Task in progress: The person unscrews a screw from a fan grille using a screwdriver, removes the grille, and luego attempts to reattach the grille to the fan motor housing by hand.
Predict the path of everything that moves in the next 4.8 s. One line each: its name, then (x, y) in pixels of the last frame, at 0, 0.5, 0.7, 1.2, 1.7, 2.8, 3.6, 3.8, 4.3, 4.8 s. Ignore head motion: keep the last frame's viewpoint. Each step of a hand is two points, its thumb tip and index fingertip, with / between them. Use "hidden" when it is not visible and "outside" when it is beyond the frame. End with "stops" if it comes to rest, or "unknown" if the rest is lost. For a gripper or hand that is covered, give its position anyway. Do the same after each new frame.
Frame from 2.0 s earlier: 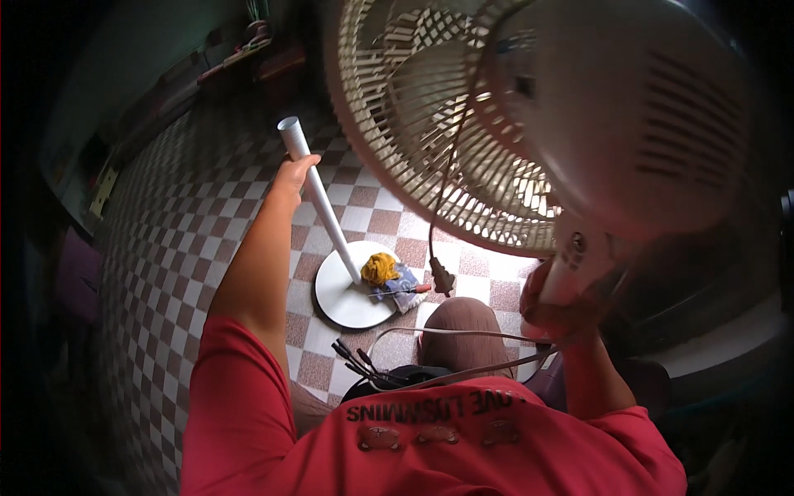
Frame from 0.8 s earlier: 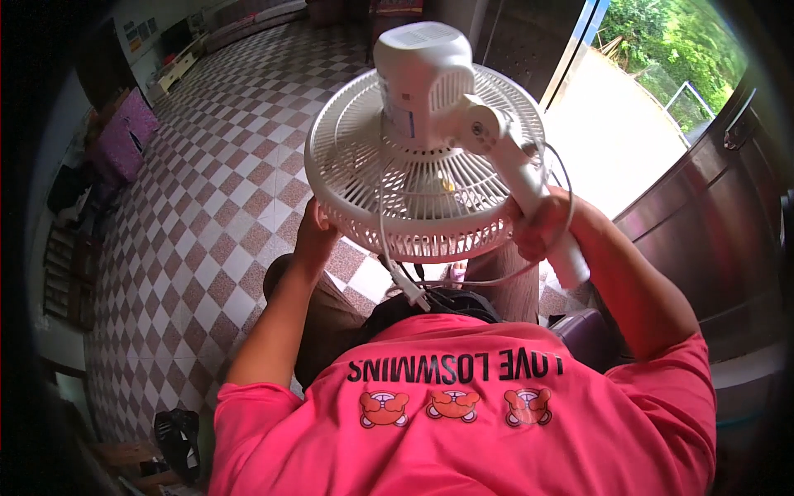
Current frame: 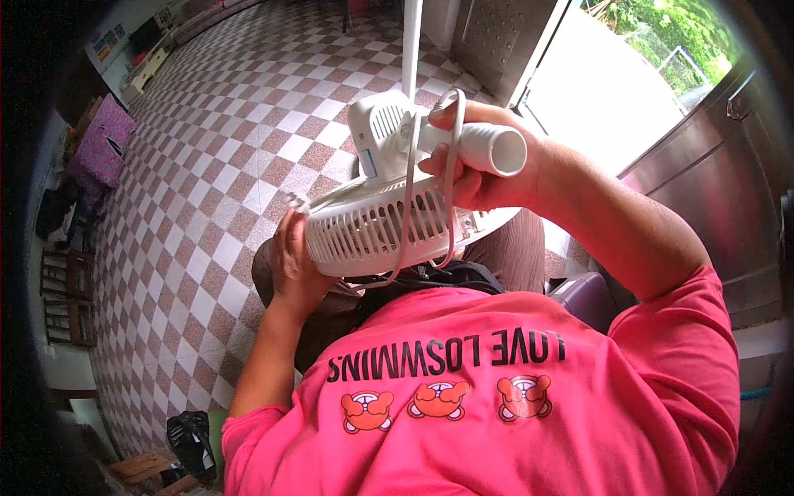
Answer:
white fan head with grille and cord: (399, 198) (398, 209) (399, 208) (402, 210) (408, 193) (409, 215) (412, 208) (404, 213) (399, 223) (375, 194)
left hand: (339, 257)/(306, 212) (365, 274)/(328, 211) (363, 269)/(327, 203) (353, 258)/(362, 219) (414, 194)/(420, 217) (390, 210)/(394, 203) (414, 243)/(402, 208) (407, 242)/(393, 208) (387, 235)/(366, 214) (352, 217)/(334, 190)
right hand: (437, 109)/(439, 136) (425, 111)/(423, 145) (419, 114)/(419, 143) (411, 154)/(414, 164) (413, 165)/(408, 173) (428, 173)/(425, 188) (421, 164)/(414, 173) (425, 157)/(408, 179) (475, 173)/(474, 179) (448, 209)/(437, 205)

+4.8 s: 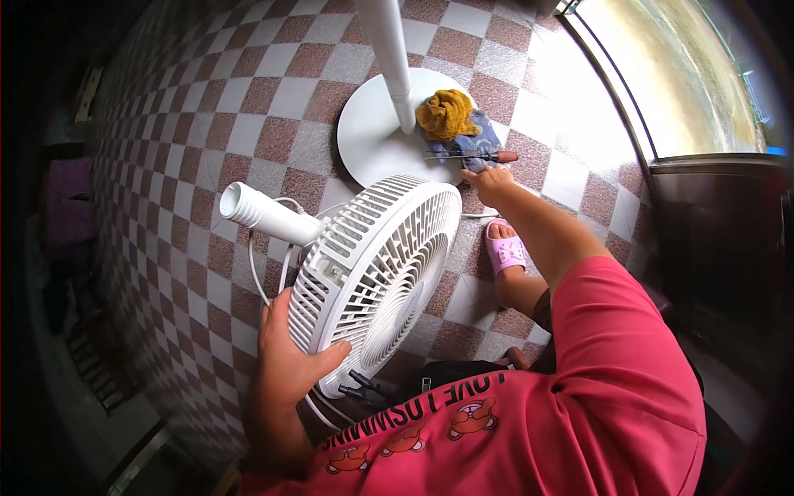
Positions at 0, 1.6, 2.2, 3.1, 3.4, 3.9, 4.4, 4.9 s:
white fan head with grille and cord: (366, 273) (312, 301) (329, 301) (332, 298) (358, 288) (397, 265) (409, 258) (419, 265)
red-handled screwdriver: (484, 156) (484, 156) (484, 156) (484, 156) (484, 156) (484, 156) (490, 180) (497, 177)
blue-grey cloth: (471, 143) (438, 291) (438, 293) (439, 279) (449, 285) stops
left hand: (340, 345)/(296, 288) (274, 321)/(248, 281) (285, 327)/(254, 282) (292, 327)/(262, 280) (321, 317)/(285, 265) (383, 309)/(344, 261) (384, 330)/(348, 273) (401, 331)/(363, 277)
right hand: (482, 185)/(466, 175) (427, 311)/(421, 293) (457, 289)/(444, 276) (457, 263)/(440, 248) (464, 250)/(451, 241) (489, 216)/(483, 211) (497, 208)/(488, 197) (510, 203)/(505, 201)

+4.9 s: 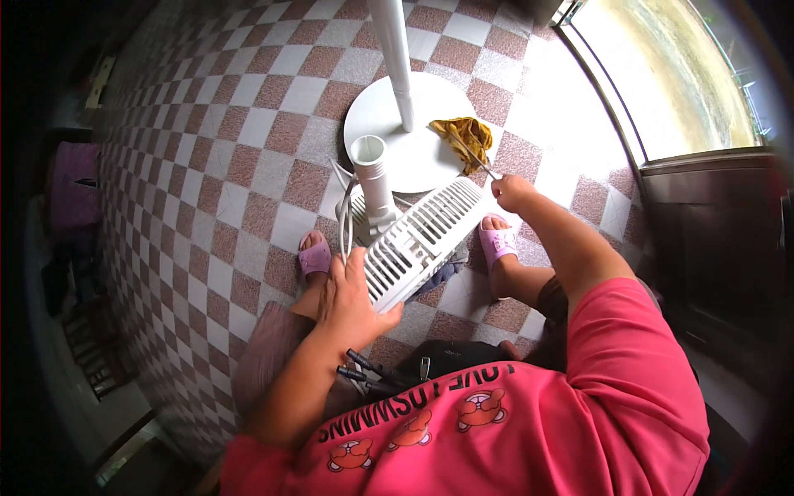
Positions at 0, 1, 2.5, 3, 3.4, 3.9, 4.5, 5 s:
white fan head with grille and cord: (412, 239) (413, 286) (416, 287) (414, 290) (412, 288) stops
red-handled screwdriver: (489, 172) (572, 353) (539, 427) (530, 416) (526, 409) (531, 394) (511, 406) (475, 421)
left hand: (393, 303)/(360, 248) (433, 325)/(384, 285) (443, 324)/(427, 299) (442, 322)/(439, 306) (445, 321)/(441, 306) (447, 321)/(444, 303) stops
right hand: (502, 198)/(498, 196) (610, 378)/(597, 346) (583, 447)/(606, 406) (579, 434)/(595, 391) (575, 426)/(592, 386) (590, 415)/(603, 379) (545, 417)/(562, 385) (499, 424)/(500, 407)

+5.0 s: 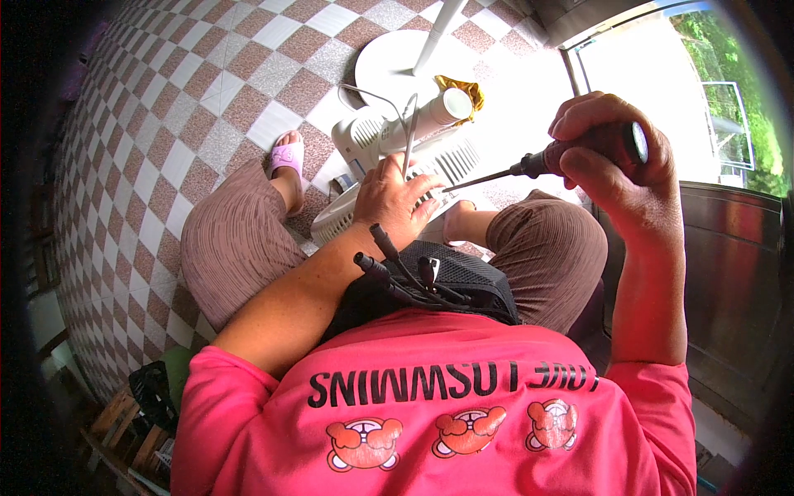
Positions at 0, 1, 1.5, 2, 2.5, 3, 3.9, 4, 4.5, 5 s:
white fan head with grille and cord: (412, 161) (412, 160) (407, 156) (405, 157) (406, 157) (405, 157) (399, 150) stops
red-handled screwdriver: (540, 164) (552, 173) (550, 173) (538, 167) (538, 162) (533, 163) (514, 164) (510, 163) (534, 166) (528, 165)
left hand: (434, 202)/(438, 184) (434, 202)/(437, 182) (434, 193)/(436, 178) (430, 191)/(436, 177) (426, 191)/(431, 175) (422, 192)/(434, 175) (433, 182)/(438, 166) (430, 180)/(437, 164) (426, 180)/(433, 167) (431, 182)/(434, 171)
right hand: (564, 156)/(566, 134) (578, 149)/(586, 145) (586, 175)/(587, 154) (574, 176)/(589, 161) (587, 181)/(592, 158) (583, 174)/(572, 155) (530, 126)/(569, 105) (530, 138)/(560, 106) (591, 174)/(580, 129) (571, 109)/(584, 128)

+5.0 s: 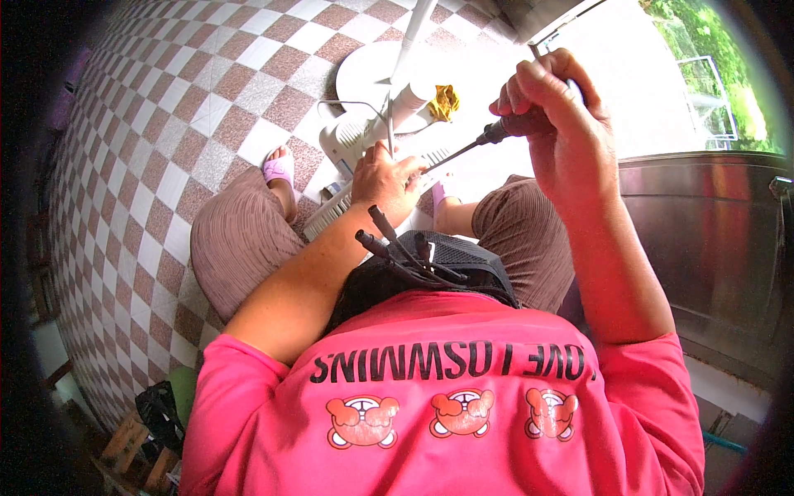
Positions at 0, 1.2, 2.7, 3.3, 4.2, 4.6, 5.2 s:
red-handled screwdriver: (494, 133) (484, 126) (486, 122) (485, 127) (498, 133) (486, 130) (476, 133)
right hand: (523, 81)/(537, 95) (469, 97)/(511, 89) (525, 97)/(509, 72) (507, 103)/(515, 92) (517, 73)/(542, 97) (506, 83)/(533, 98) (500, 111)/(498, 92)

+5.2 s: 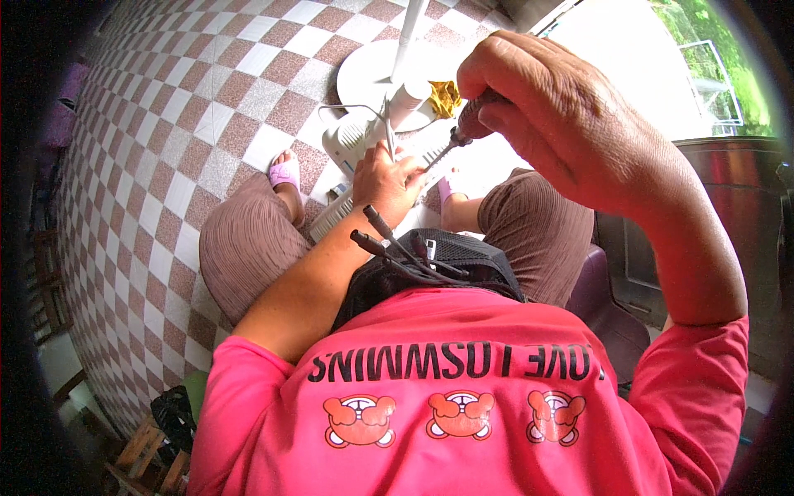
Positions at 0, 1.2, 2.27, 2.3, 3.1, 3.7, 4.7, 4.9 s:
red-handled screwdriver: (462, 134) (477, 118) (473, 119) (473, 119) (481, 122) (472, 124) (454, 151) (460, 142)
right hand: (486, 109)/(482, 89) (510, 100)/(501, 90) (488, 95)/(513, 86) (490, 94)/(518, 86) (520, 106)/(509, 93) (500, 111)/(492, 94) (502, 123)/(466, 119) (496, 122)/(456, 108)

